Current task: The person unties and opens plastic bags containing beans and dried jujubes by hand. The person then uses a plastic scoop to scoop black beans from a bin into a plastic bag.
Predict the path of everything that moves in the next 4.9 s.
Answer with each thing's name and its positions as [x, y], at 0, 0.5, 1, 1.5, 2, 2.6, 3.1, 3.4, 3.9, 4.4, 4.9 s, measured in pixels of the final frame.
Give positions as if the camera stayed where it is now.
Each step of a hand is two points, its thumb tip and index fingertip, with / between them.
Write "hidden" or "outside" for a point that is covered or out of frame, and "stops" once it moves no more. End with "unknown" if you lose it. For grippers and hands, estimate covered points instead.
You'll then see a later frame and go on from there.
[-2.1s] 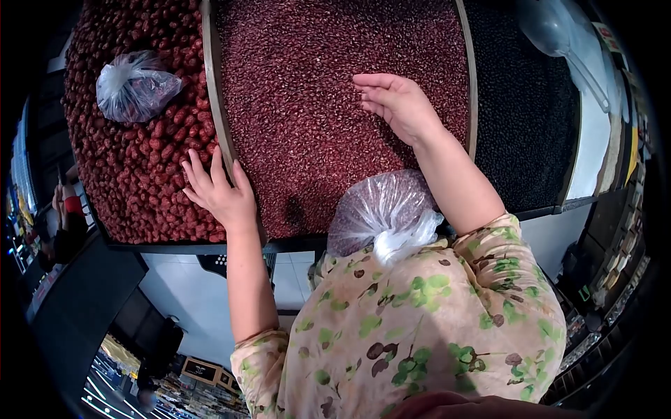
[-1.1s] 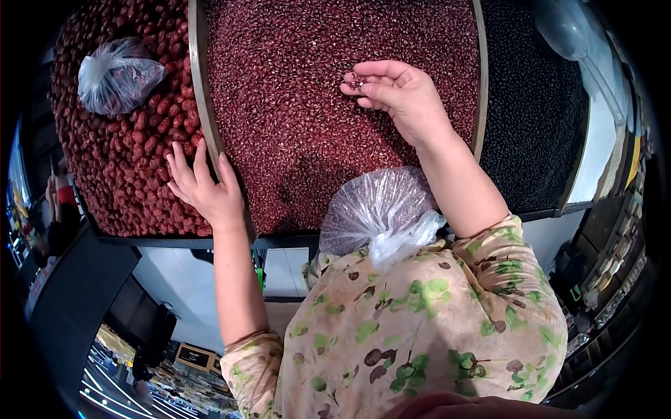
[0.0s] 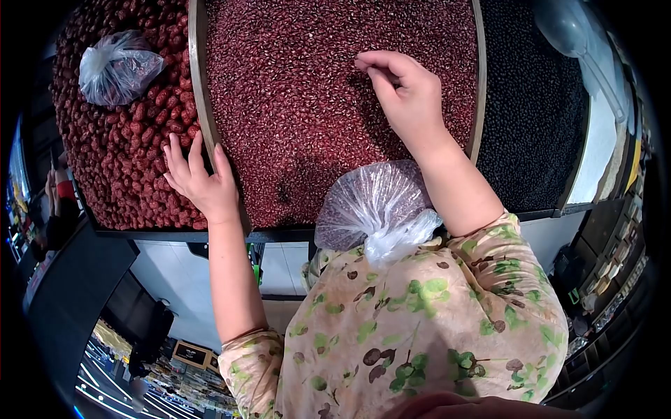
clear plastic bag for red beans: [376, 209] [376, 209] [376, 209] [376, 209] [376, 209] [376, 209] [379, 213] [377, 201] [377, 214] [414, 232] [411, 248]
right hand: [373, 67]/[363, 54] [386, 57]/[371, 46] [363, 82]/[359, 70] [406, 115]/[397, 100] [487, 226]/[484, 215] [454, 270]/[467, 248] [369, 290]/[375, 275] [389, 262]/[376, 251] [393, 281]/[403, 275] [449, 327]/[471, 315] [541, 352]/[553, 343]

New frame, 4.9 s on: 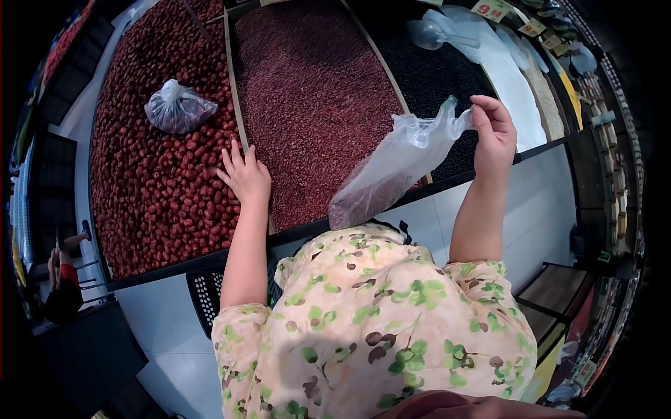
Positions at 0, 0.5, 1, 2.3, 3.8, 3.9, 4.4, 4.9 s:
clear plastic bag for red beans: [390, 168] [379, 169] [364, 190] [381, 170] [302, 85] [300, 89] [304, 104] [309, 104]
left hand: [256, 162]/[251, 148] [256, 162]/[252, 148] [256, 162]/[252, 149] [315, 204]/[309, 190] [240, 126]/[240, 122] [237, 115]/[240, 109] [269, 102]/[266, 106] [286, 119]/[279, 120]
right hand: [476, 107]/[473, 98] [411, 149]/[414, 101] [400, 208]/[409, 199] [428, 142]/[411, 128] outside [364, 4]/[356, 2] [360, 39]/[352, 37] [364, 45]/[355, 41]

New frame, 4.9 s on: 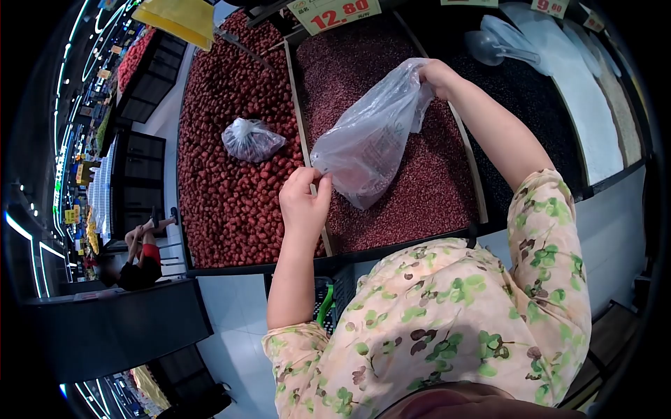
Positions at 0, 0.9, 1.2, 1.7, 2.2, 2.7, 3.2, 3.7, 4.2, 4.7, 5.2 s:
clear plastic bag for red beans: [367, 138] [367, 140] [356, 134] [324, 107] [310, 100] [300, 108] [294, 121] [309, 113] [346, 170] [363, 260] [332, 279]
left hand: [324, 177]/[318, 178] [350, 190]/[339, 187] [322, 179]/[320, 177] [260, 128]/[264, 153] [224, 91]/[230, 119] [214, 64]/[212, 95] [179, 90]/[187, 113] [177, 124]/[149, 108] [369, 200]/[352, 178] [359, 252]/[359, 245] [341, 286]/[343, 280]
right hand: [413, 74]/[404, 71] [398, 89]/[394, 90] [395, 60]/[390, 68] [395, 46]/[388, 61] [390, 50]/[380, 67] [393, 60]/[377, 81] [409, 62]/[384, 79] [446, 65]/[408, 65] [400, 171]/[363, 173] [416, 287]/[420, 286] [370, 277]/[363, 264]

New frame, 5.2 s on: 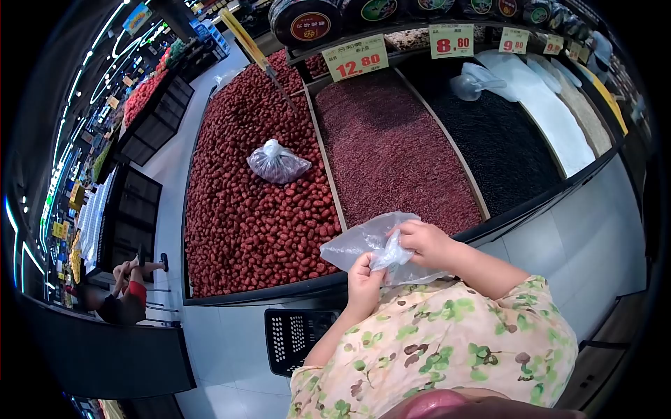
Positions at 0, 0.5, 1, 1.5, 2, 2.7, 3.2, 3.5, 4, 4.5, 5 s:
clear plastic bag for red beans: [377, 249] [377, 267] [474, 246] [476, 277] [485, 271] [473, 264] [450, 138] [424, 114] stops
black shopping basket with green handle: [295, 337] [295, 337] [295, 337] [295, 337] [295, 337] [295, 337] [295, 337] [295, 337] [293, 348] [277, 349] [276, 341]
left hand: [384, 261]/[385, 257] [415, 287]/[411, 272] [491, 284]/[484, 243] [461, 260]/[467, 260] [466, 311]/[459, 306] [451, 281]/[447, 270] [342, 300]/[342, 294] [352, 337]/[337, 326] [334, 336]/[331, 328] [311, 332]/[304, 324] [309, 329]/[304, 325]
right hand: [406, 258]/[398, 246] [411, 284]/[404, 269] [515, 239]/[515, 232] [527, 283]/[515, 267] [522, 242]/[520, 242] [526, 251]/[517, 247] [499, 167]/[491, 165] [429, 155]/[422, 159] [341, 189]/[338, 186] [279, 169]/[285, 152] [273, 155]/[276, 147]

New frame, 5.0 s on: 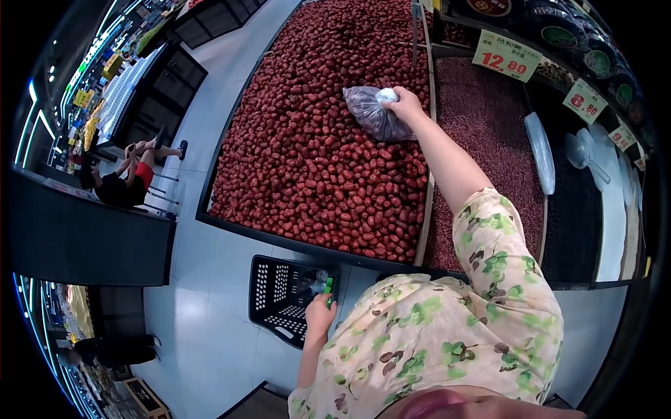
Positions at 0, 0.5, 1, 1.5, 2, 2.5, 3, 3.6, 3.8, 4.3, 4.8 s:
clear plastic bag for dried jujubes: [380, 113] [403, 120] [428, 240] [414, 252] [413, 255] [404, 259] [409, 246] [423, 247] [421, 244] [418, 257] [420, 249]
black shopping basket with green handle: [289, 297] [293, 298] [273, 285] stops
left hand: [335, 303]/[331, 296] [335, 301]/[332, 295] [362, 274]/[358, 260] [426, 267]/[422, 254] [403, 252]/[401, 241] [397, 250]/[397, 236] [377, 224]/[379, 199] [391, 253]/[387, 245] [382, 253]/[377, 246] [394, 273]/[396, 263] [387, 251]/[387, 247]
right hand: [383, 103]/[388, 96] [425, 88]/[419, 80] [435, 233]/[430, 220] [424, 265]/[429, 250] [441, 252]/[450, 254] [422, 269]/[420, 257] [428, 257]/[425, 252] [466, 263]/[461, 260] [470, 284]/[465, 276] [436, 269]/[438, 241] [453, 258]/[448, 253]

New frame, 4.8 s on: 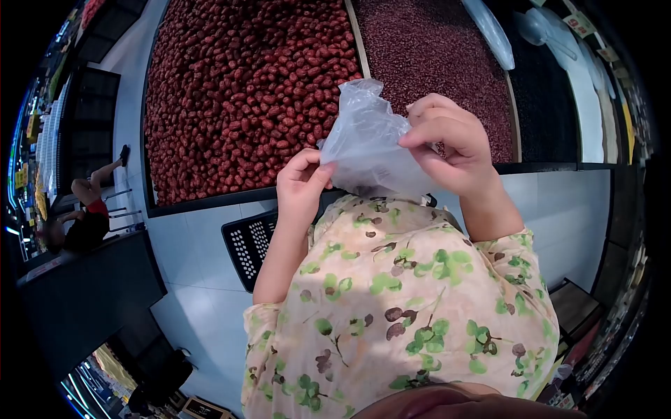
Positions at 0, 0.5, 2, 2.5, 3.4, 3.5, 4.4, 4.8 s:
clear plastic bag for dried jujubes: [370, 149] [379, 140] [321, 114] [252, 67] [256, 43] [259, 42] [206, 6] outside
left hand: [331, 164]/[331, 160] [343, 132]/[348, 128] [273, 130]/[263, 103] [267, 112]/[258, 100] [225, 71]/[220, 64] [232, 84]/[225, 79] [131, 50]/[130, 55] [92, 23]/[93, 30]
right hand: [416, 146]/[404, 140] [402, 184]/[405, 131] [324, 96]/[325, 94] [213, 25]/[219, 31] [243, 6]/[243, 16] [239, 7]/[238, 17] outside outside

